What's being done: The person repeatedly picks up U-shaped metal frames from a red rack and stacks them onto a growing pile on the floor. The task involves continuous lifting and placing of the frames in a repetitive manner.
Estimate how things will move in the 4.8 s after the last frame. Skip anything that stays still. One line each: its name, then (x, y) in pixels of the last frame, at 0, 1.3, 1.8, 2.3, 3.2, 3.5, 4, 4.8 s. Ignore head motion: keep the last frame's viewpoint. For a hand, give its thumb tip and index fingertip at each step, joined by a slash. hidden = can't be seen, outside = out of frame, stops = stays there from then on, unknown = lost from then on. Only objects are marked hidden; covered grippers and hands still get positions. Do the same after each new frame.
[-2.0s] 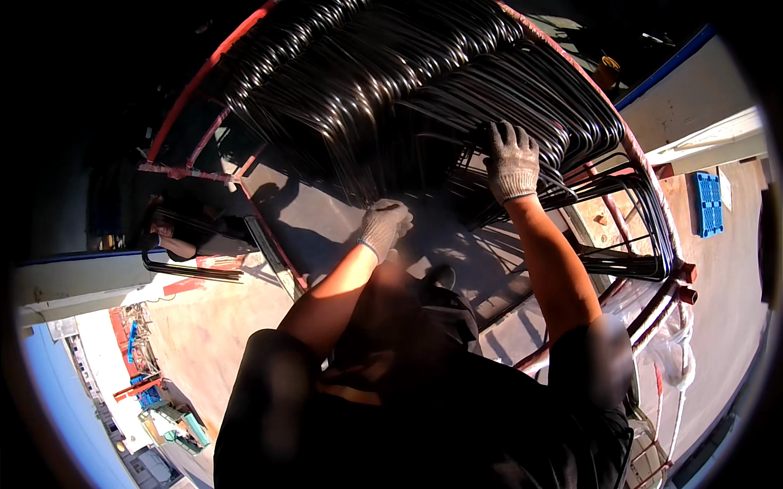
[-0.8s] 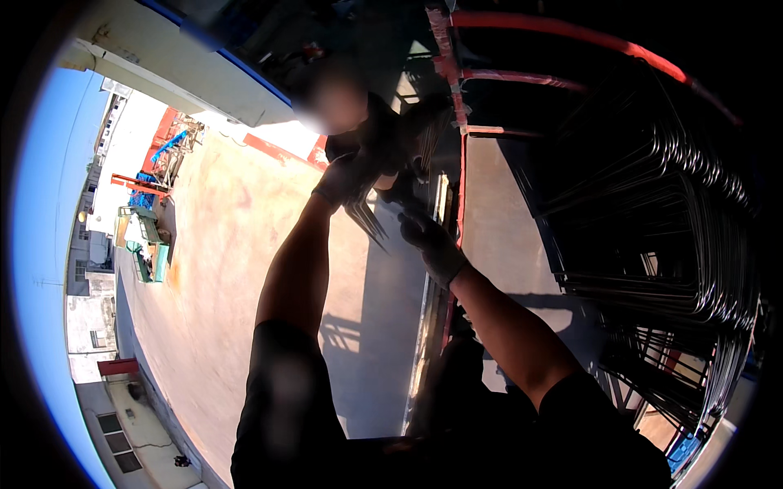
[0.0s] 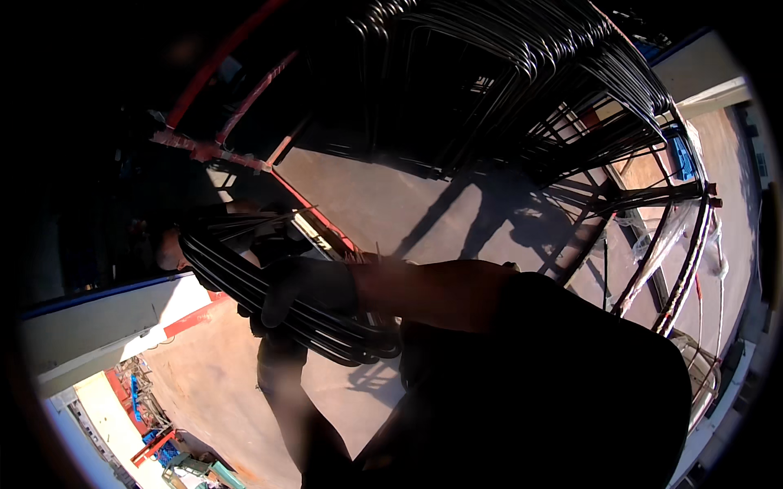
bundle of black U-shaped metal frames: (288, 308) (640, 239) (662, 216) (676, 187) (667, 169) (659, 174) (671, 167) (671, 167)
left hand: (269, 335)/(273, 304) (667, 199)/(666, 199) (676, 185)/(676, 188) (686, 154)/(685, 155) (677, 153)/(676, 149) (681, 205)/(676, 199) (623, 200)/(620, 191) (631, 147)/(629, 144)
right hand: (268, 317)/(255, 313) (637, 282)/(645, 268) (660, 252)/(670, 241) (673, 220)/(682, 212) (674, 197)/(672, 202) (661, 212)/(662, 212) (609, 219)/(601, 218) (625, 133)/(624, 134)

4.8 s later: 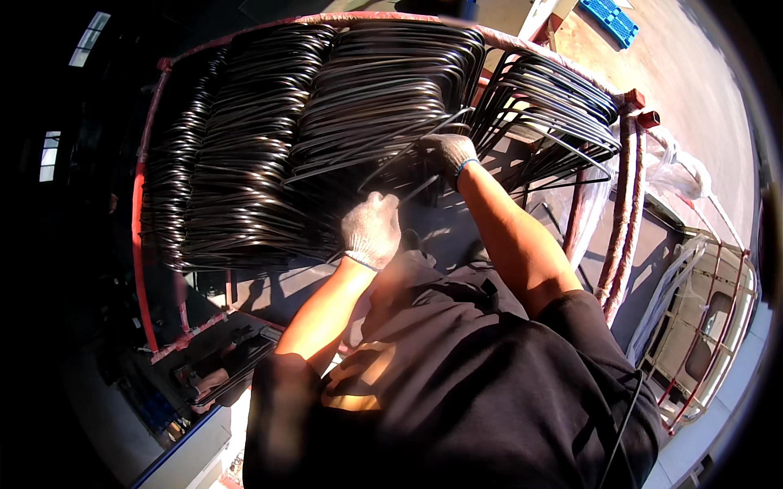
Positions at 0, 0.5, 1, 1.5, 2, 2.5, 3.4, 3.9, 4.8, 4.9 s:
small bunch of black U-shaped metal frames: (414, 191) (414, 164) (477, 176) (521, 150) (518, 289) (590, 271) (563, 229) (555, 185) (544, 145) (555, 143)
left hand: (394, 211)/(391, 206) (395, 201)/(403, 191) (370, 253)/(398, 224) (319, 261)/(367, 231) (362, 420)/(376, 430) (419, 408)/(443, 397) (495, 231)/(505, 219) (504, 150)/(493, 144) (363, 297)/(361, 298) (340, 314)/(339, 316)
right hand: (417, 156)/(424, 151) (421, 157)/(423, 152) (444, 236)/(395, 186) (392, 274)/(384, 257) (402, 194)/(395, 166) (425, 249)/(416, 210) (583, 215)/(574, 217) (572, 175)/(562, 168) (561, 165)/(556, 150) (570, 153)/(556, 147)

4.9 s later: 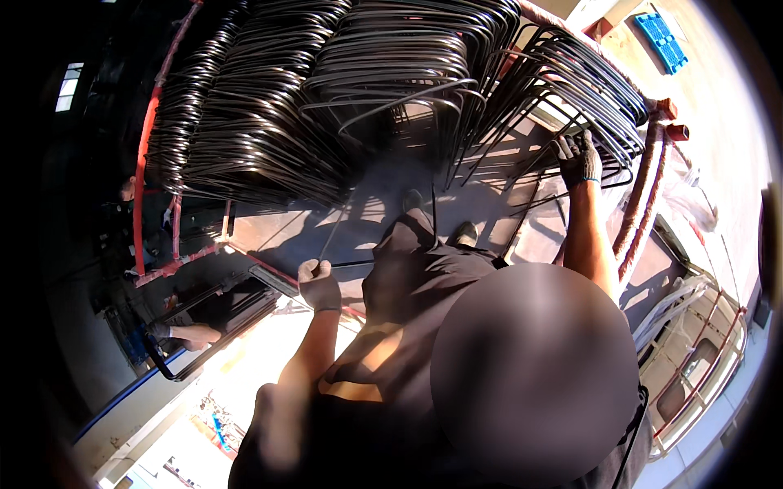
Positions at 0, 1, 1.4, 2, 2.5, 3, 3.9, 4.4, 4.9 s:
bundle of black U-shaped metal frames: (181, 364) (181, 364) (181, 364) (181, 364) (148, 338) (158, 332) (336, 375) (488, 271) (575, 155)
left hand: (324, 259)/(323, 262) (357, 130)/(360, 133) (281, 294)/(285, 292) (194, 329)/(202, 321) (174, 291)/(170, 282) (190, 308)/(188, 300) (333, 328)/(331, 319) (494, 254)/(494, 247) (587, 154)/(588, 143)
right hand: (587, 138)/(574, 130) (407, 91)/(390, 54) (392, 103)/(372, 69) (275, 238)/(262, 214) (206, 289)/(198, 273) (237, 315)/(229, 278) (394, 327)/(423, 304) (507, 276)/(534, 266) (551, 202)/(556, 191)

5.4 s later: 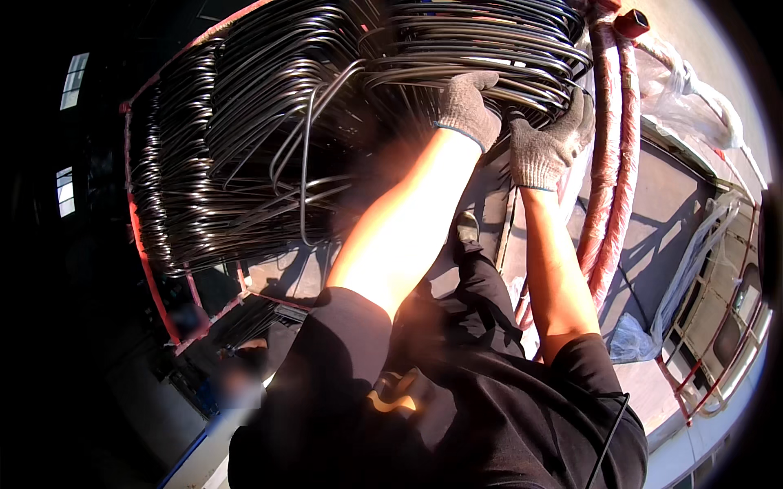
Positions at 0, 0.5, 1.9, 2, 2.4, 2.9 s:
bundle of black U-shaped metal frames: (477, 71) (460, 57) (475, 45) stops
black U-shaped metal frame: (306, 196) (306, 196) (277, 198) (276, 196) (289, 191) (291, 152)
left hand: (489, 85)/(493, 75) (316, 330)/(324, 334) (263, 183)/(273, 186) (266, 184)/(273, 186) (294, 177)/(289, 180) (272, 138)/(283, 126)
right hand: (518, 108)/(559, 87) (499, 79)/(499, 38) (423, 77)/(405, 36) (432, 73)/(399, 39) (414, 77)/(387, 41) (349, 104)/(319, 60)

